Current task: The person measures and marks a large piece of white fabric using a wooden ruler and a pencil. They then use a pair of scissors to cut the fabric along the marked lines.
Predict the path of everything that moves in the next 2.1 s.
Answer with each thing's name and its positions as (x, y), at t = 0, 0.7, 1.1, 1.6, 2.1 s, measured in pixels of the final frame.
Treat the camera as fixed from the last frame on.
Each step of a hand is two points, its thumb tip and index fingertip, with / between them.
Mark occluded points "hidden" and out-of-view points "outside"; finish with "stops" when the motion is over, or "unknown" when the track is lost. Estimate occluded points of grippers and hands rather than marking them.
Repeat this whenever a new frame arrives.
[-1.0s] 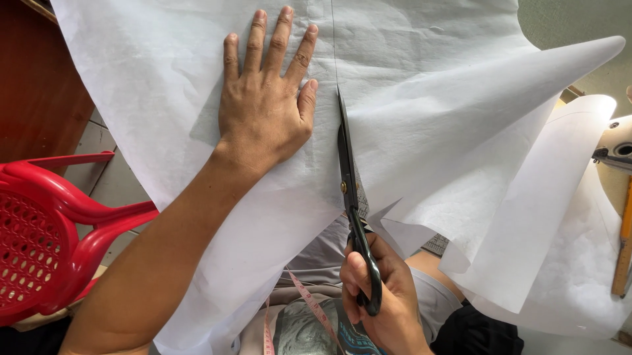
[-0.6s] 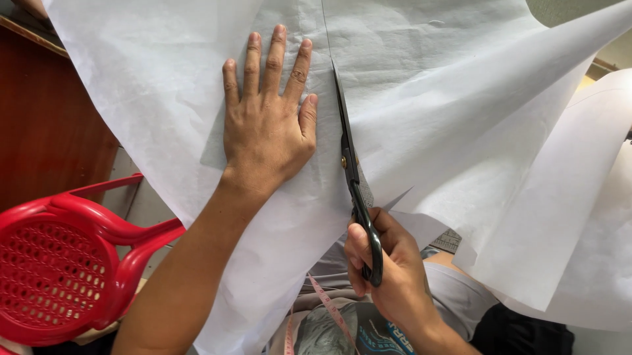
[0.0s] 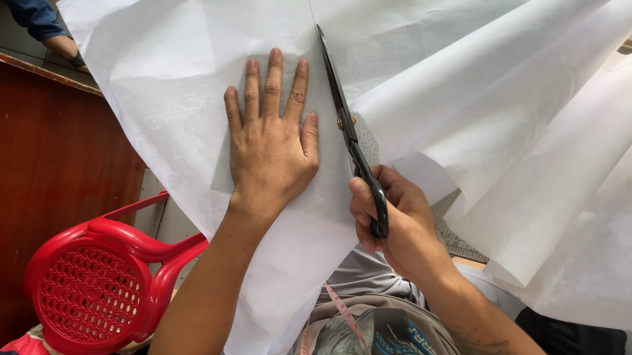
black tailor's scissors: (352, 138) (349, 134) (339, 110) (336, 71) (328, 38)
left hand: (313, 116)/(303, 61) (307, 36)/outside stops
right hand: (356, 182)/(370, 199) (351, 175)/(365, 197) (335, 149)/(351, 171) (330, 101)/(346, 124) (323, 59)/(336, 83)

